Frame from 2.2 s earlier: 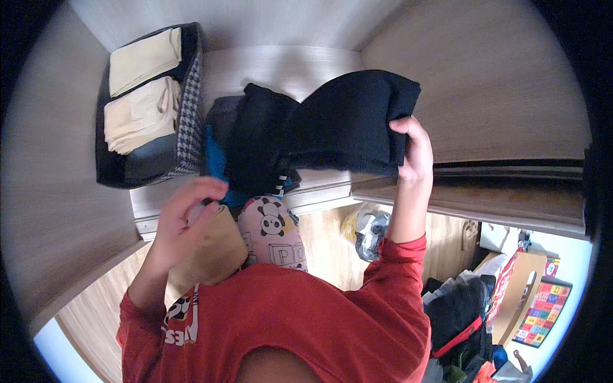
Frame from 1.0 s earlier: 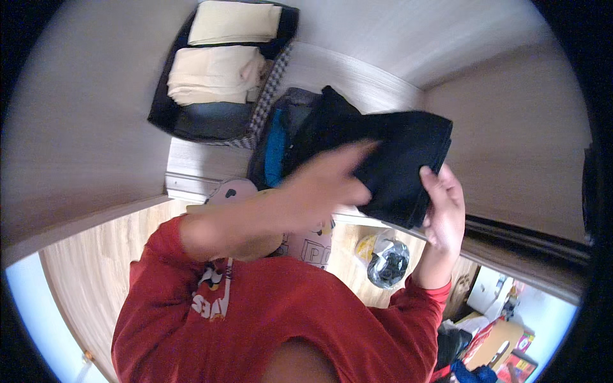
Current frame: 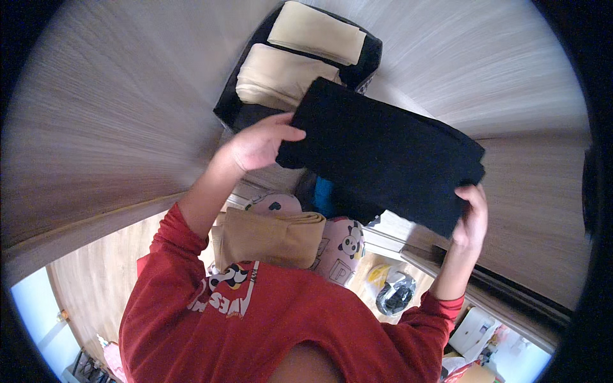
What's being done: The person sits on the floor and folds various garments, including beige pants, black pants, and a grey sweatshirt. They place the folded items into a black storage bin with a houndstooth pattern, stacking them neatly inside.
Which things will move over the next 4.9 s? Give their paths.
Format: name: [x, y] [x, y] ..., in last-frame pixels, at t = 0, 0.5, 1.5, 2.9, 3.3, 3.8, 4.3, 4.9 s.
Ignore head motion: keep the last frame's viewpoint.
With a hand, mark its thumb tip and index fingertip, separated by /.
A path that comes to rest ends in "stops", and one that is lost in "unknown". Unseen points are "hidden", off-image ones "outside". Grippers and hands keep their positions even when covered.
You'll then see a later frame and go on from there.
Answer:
plain black pants: [381, 155] [279, 126] [284, 124] [303, 125] stops
black pants with white-striped waistband: [356, 206] [356, 206] [356, 206] [423, 181] [400, 185] [481, 201] [493, 186] [339, 182]
left hand: [305, 129]/[314, 119] [239, 93]/[234, 85] [257, 103]/[261, 89] [340, 187]/[342, 182] [347, 193]/[346, 172] [387, 181]/[393, 136] [360, 183]/[368, 172] [267, 155]/[277, 139]
right hand: [462, 188]/[457, 165] [324, 115]/[322, 113] [310, 127]/[308, 112] [426, 188]/[424, 180] [424, 185]/[421, 178] [551, 207]/[550, 184] [575, 182]/[572, 166] [416, 177]/[413, 162]

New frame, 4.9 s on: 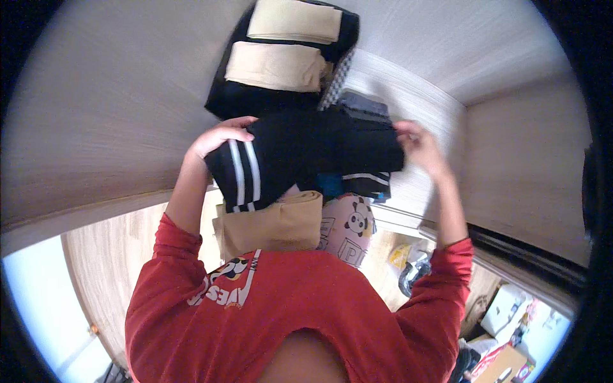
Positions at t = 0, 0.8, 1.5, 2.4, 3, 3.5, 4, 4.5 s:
black pants with white-striped waistband: [311, 148] [322, 134] [361, 96] [317, 119] [288, 132] [291, 151] [310, 158] [323, 124]
left hand: [249, 137]/[263, 123] [199, 127]/[196, 116] [56, 110]/[60, 93] [134, 106]/[136, 88] [199, 109]/[205, 102] [225, 102]/[235, 78] [222, 133]/[226, 65] [212, 113]/[226, 72]
right hand: [411, 141]/[405, 126] [424, 140]/[422, 137] [495, 146]/[488, 133] [452, 144]/[446, 138] [290, 150]/[294, 126] [261, 115]/[253, 89] [257, 131]/[254, 93] [342, 20]/[336, 10]

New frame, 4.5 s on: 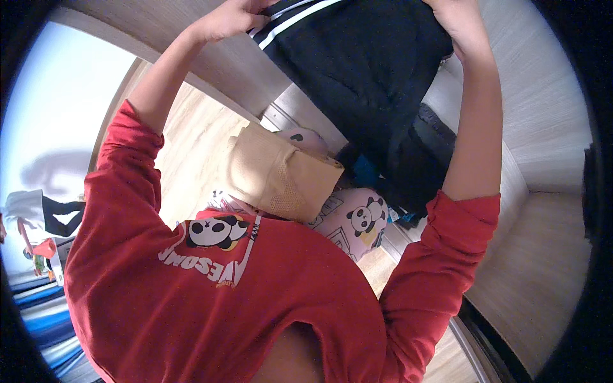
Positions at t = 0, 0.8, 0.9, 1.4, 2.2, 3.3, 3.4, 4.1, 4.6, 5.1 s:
black pants with white-striped waistband: [374, 86] [384, 86] [385, 85] [374, 113] [423, 167] [413, 109] [369, 20] [344, 72] [336, 64] [336, 63]
left hand: [272, 25]/outside outside/[328, 4] outside/[329, 4] [278, 45]/[279, 53] [372, 147]/[376, 126] [362, 75]/[367, 58] [340, 25]/[342, 15] [322, 65]/[316, 55] [329, 70]/[349, 58] [356, 51]/[362, 44]
right hand: outside outside outside [262, 81]/[264, 67] [455, 218]/[449, 200] [462, 176]/[471, 169] [445, 119]/[453, 115] [387, 110]/[405, 118] [368, 95]/[373, 80] [369, 73]/[373, 62]

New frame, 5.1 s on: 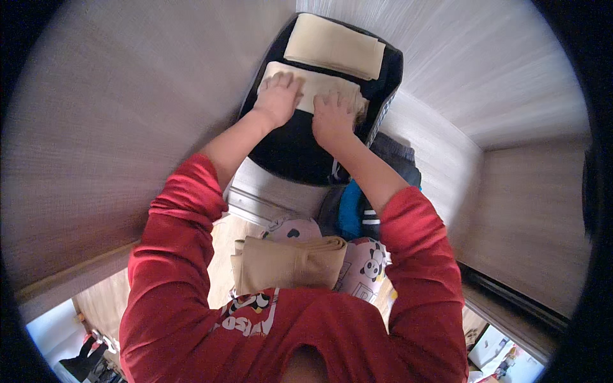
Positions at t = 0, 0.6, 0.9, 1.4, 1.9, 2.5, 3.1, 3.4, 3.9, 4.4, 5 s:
beige pants with pink tag: [289, 263] [289, 263] [289, 263] [289, 263] [293, 267] [320, 233] [321, 240] [329, 240] [337, 235] [366, 263] [391, 263]
left hand: [297, 101]/[299, 87] [305, 91]/[311, 80] [294, 95]/[297, 79] [267, 134]/[277, 102] [246, 231]/[242, 212] [306, 243]/[308, 214] [313, 253]/[310, 220] [305, 249]/[302, 217] [264, 232]/[266, 209] [246, 237]/[247, 214] [372, 277]/[389, 256]
right hand: [318, 122]/[317, 106] [283, 144]/[279, 127] [304, 153]/[296, 131] [331, 157]/[322, 128] [341, 268]/[339, 237] [338, 253]/[350, 223] [334, 247]/[335, 233] [351, 246]/[350, 239] [408, 236]/[406, 219] [441, 261]/[441, 235] [452, 257]/[442, 247]

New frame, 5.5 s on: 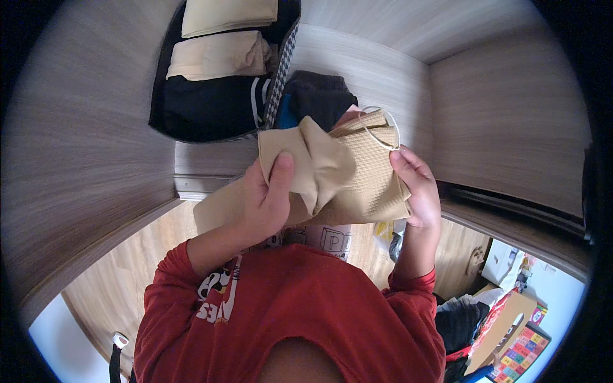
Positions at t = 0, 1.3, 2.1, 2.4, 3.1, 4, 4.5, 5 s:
beige pants with pink tag: [321, 177] [297, 183] [316, 196] [316, 193] [316, 180] [287, 210] [284, 198] [282, 203]
left hand: [297, 166]/[307, 162] [340, 183]/[337, 181] [335, 163]/[338, 140] [340, 184]/[340, 157] [309, 239]/[310, 223] [326, 174]/[335, 157] [328, 164]/[336, 156] [305, 180]/[317, 174]
right hand: [394, 153]/[380, 148] [376, 166]/[368, 158] [383, 199]/[385, 176] [378, 205]/[373, 196] [374, 203]/[366, 191] [348, 212]/[340, 196] [336, 229]/[327, 218] [327, 241]/[319, 227]

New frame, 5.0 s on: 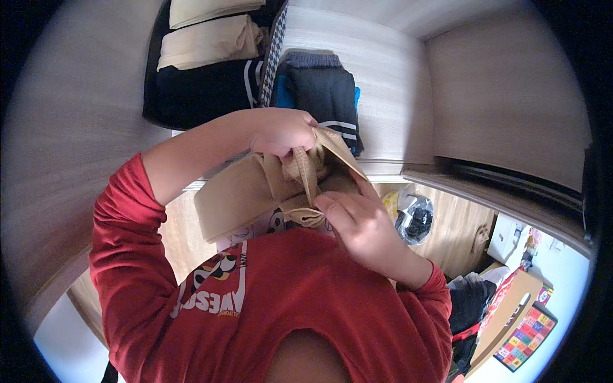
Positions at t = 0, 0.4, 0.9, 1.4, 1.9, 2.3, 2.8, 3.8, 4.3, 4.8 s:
beige pants with pink tag: [283, 182] [289, 185] [282, 187] [304, 176] [302, 181] [289, 181] [287, 180] [356, 156] [358, 149] [370, 147]
left hand: [305, 157]/[317, 151] [319, 162]/[322, 151] [298, 152]/[297, 140] [324, 135]/[342, 115] [302, 140]/[312, 129] [306, 162]/[294, 145] [309, 146]/[308, 128] [291, 168]/[311, 130] [248, 176]/[265, 157] [304, 167]/[316, 149]
right hand: [332, 218]/[322, 203] [334, 230]/[321, 216] [327, 230]/[313, 215] [351, 234]/[341, 217] [351, 233]/[346, 220] [329, 226]/[327, 217] [339, 223]/[328, 210] [487, 143]/[496, 111] [495, 123]/[494, 102] [486, 125]/[483, 96]

